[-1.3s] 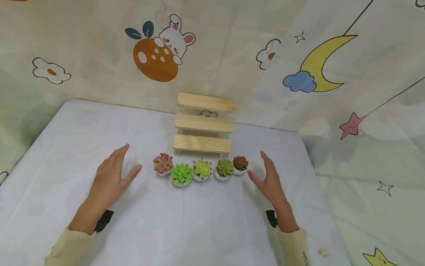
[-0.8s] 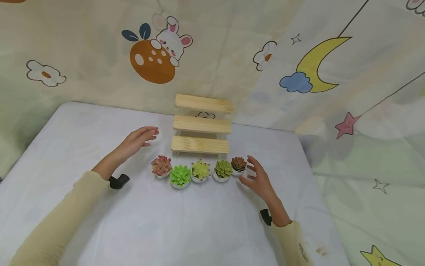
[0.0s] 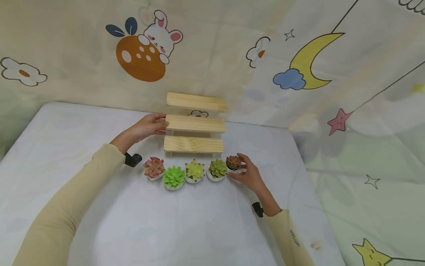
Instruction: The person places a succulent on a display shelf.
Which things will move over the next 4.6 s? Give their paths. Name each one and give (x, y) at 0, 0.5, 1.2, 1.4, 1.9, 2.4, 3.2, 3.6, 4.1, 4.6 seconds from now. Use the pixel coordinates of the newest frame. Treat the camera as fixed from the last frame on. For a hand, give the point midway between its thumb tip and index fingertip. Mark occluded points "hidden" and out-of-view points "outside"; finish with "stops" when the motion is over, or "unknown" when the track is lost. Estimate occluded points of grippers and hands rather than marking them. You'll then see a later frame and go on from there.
reddish-brown succulent in round white pot: (233, 164) (234, 164) (241, 131) (236, 119) (228, 102) (207, 96) (178, 92) stops
right hand: (235, 165) (235, 165) (240, 131) (236, 120) (227, 103) (206, 96) (177, 94) (176, 97) (190, 104) (209, 133)

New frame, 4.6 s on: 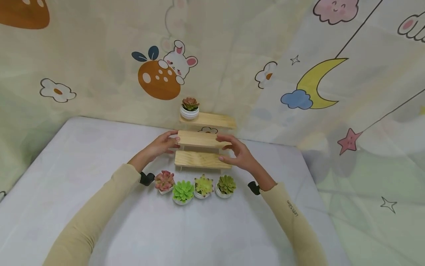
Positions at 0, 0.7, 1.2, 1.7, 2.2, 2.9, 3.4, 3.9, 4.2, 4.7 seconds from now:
olive-green succulent in round white pot: (226, 186) (226, 186) (227, 185) (228, 184) (231, 165) (224, 126) (221, 115) (228, 112) stops
right hand: (219, 147) (229, 183) (225, 186) (226, 186) (230, 166) (223, 126) (220, 114) (227, 111) stops

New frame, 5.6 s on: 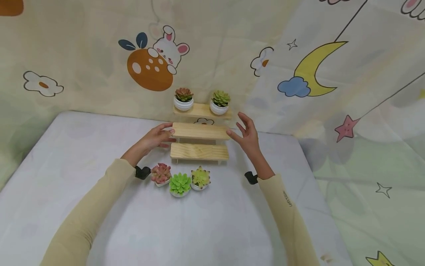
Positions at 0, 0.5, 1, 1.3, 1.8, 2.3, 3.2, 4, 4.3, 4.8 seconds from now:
yellow-green succulent in round white pot: (200, 178) (200, 178) (200, 178) (200, 178) (200, 178) (200, 179) (206, 171) (212, 143) (208, 133) (200, 125)
right hand: (236, 122) (232, 144) (214, 173) (205, 178) (200, 179) (200, 181) (207, 173) (213, 144) (208, 134) (200, 126)

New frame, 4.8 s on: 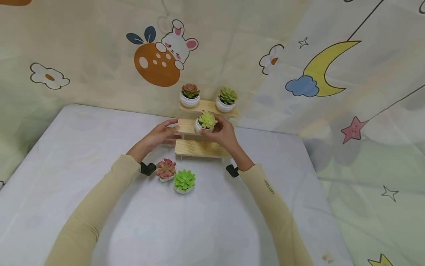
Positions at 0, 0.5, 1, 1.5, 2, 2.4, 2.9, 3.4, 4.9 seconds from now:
bright green succulent in round white pot: (185, 181) (185, 181) (185, 181) (185, 181) (185, 181) (185, 181) (185, 180) (185, 180) (229, 128)
right hand: (206, 123) (204, 120) (204, 121) (211, 135) (194, 163) (186, 178) (184, 183) (185, 182) (228, 128)

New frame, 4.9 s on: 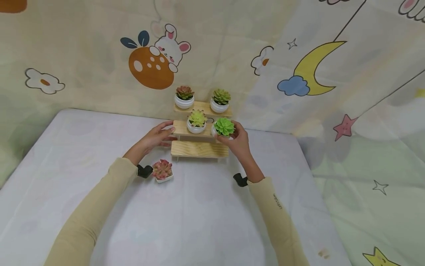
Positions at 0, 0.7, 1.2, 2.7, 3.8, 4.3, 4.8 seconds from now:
pink succulent in angular white pot: (163, 171) (163, 171) (163, 171) (163, 171) (162, 171) (173, 169) (200, 149)
right hand: (223, 128) (222, 123) (221, 123) (192, 159) (164, 172) (174, 170) (202, 151)

